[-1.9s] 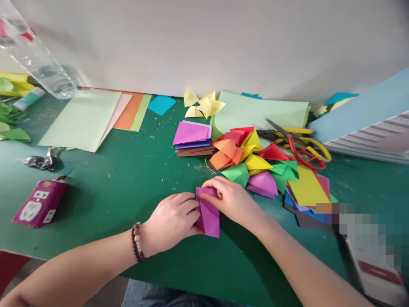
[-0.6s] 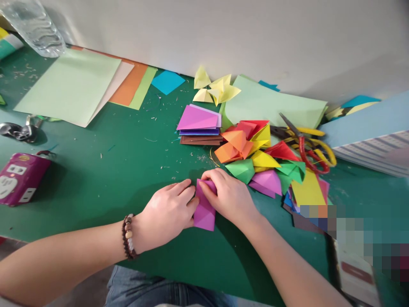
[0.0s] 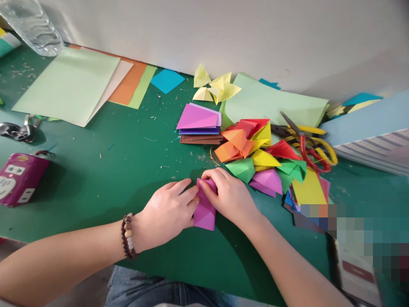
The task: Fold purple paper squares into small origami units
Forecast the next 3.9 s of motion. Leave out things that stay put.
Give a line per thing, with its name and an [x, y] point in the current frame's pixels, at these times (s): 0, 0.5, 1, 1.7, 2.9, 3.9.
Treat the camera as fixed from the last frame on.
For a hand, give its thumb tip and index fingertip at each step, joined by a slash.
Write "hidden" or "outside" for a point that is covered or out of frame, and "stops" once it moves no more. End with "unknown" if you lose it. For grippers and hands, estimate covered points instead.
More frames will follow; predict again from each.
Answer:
left hand: [197, 216]/[196, 200] [198, 214]/[195, 203] [198, 217]/[193, 204] [197, 217]/[194, 203] [198, 229]/[192, 202] [195, 222]/[190, 205]
right hand: [201, 181]/[204, 183] [203, 180]/[204, 182] [201, 180]/[204, 182] [201, 179]/[204, 182] [205, 208]/[204, 208] [215, 217]/[212, 215]

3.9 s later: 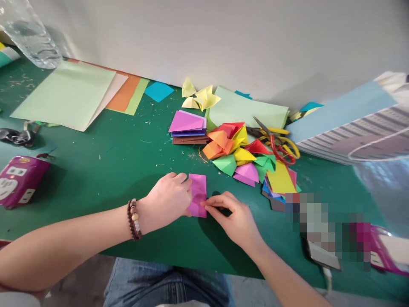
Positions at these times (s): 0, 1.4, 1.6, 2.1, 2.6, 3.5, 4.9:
purple folded paper square: [197, 195] [197, 195] [197, 196] [197, 195] [197, 195] [197, 195] [187, 203]
left hand: [189, 213]/[184, 198] [190, 213]/[183, 198] [190, 213]/[183, 198] [189, 213]/[184, 197] [189, 214]/[183, 197] [189, 213]/[186, 194] [187, 202]/[182, 194]
right hand: [206, 206]/[204, 205] [206, 178]/[206, 180] [207, 184]/[206, 187] [208, 206]/[209, 211] [211, 213]/[208, 211] [208, 174]/[202, 169] [215, 197]/[197, 194]

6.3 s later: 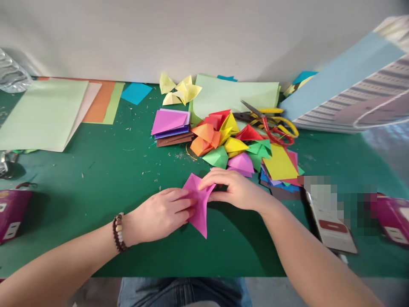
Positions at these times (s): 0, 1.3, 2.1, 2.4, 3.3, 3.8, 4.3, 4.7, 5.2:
purple folded paper square: [198, 204] [195, 200] [195, 195] [194, 196] [193, 196] [193, 196] [195, 205] stops
left hand: [189, 221]/[191, 217] [194, 219]/[188, 220] [187, 213]/[195, 214] [189, 216]/[194, 214] [185, 215]/[187, 217] [185, 213]/[186, 216] [189, 227]/[192, 226] [184, 228]/[189, 225] [181, 226]/[185, 224]
right hand: [203, 199]/[199, 193] [196, 184]/[194, 180] [196, 177]/[193, 176] [196, 178]/[195, 178] [194, 177]/[197, 179] [195, 177]/[197, 179] [188, 185]/[186, 185] stops

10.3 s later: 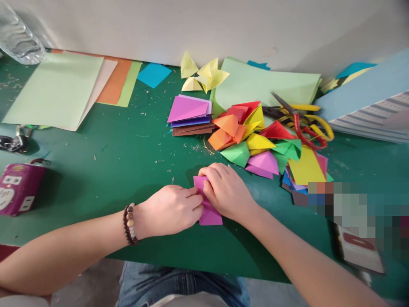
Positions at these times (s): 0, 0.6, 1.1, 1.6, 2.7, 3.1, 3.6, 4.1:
right hand: [206, 180]/[200, 179] [206, 180]/[200, 179] [211, 187]/[218, 186] [221, 180]/[227, 173] [214, 190]/[207, 185] [213, 190]/[206, 185] [212, 192]/[205, 187] [209, 185]/[202, 179]

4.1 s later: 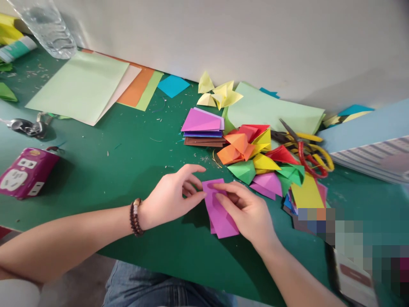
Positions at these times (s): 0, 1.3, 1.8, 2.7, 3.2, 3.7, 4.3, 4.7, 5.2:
purple folded paper square: [220, 208] [218, 206] [217, 207] [216, 208] [213, 209] [211, 214] stops
left hand: [203, 193]/[207, 177] [202, 214]/[204, 201] [208, 214]/[205, 201] [203, 215]/[203, 205] [204, 214]/[202, 204] [201, 213]/[207, 206] [205, 214]/[209, 214] [204, 214]/[207, 215] [199, 213]/[203, 213]
right hand: [217, 195]/[211, 188] [215, 191]/[209, 189] [221, 206]/[215, 191] [220, 214]/[215, 198] [222, 201]/[216, 183] [220, 199]/[215, 187] [215, 193]/[214, 190] stops

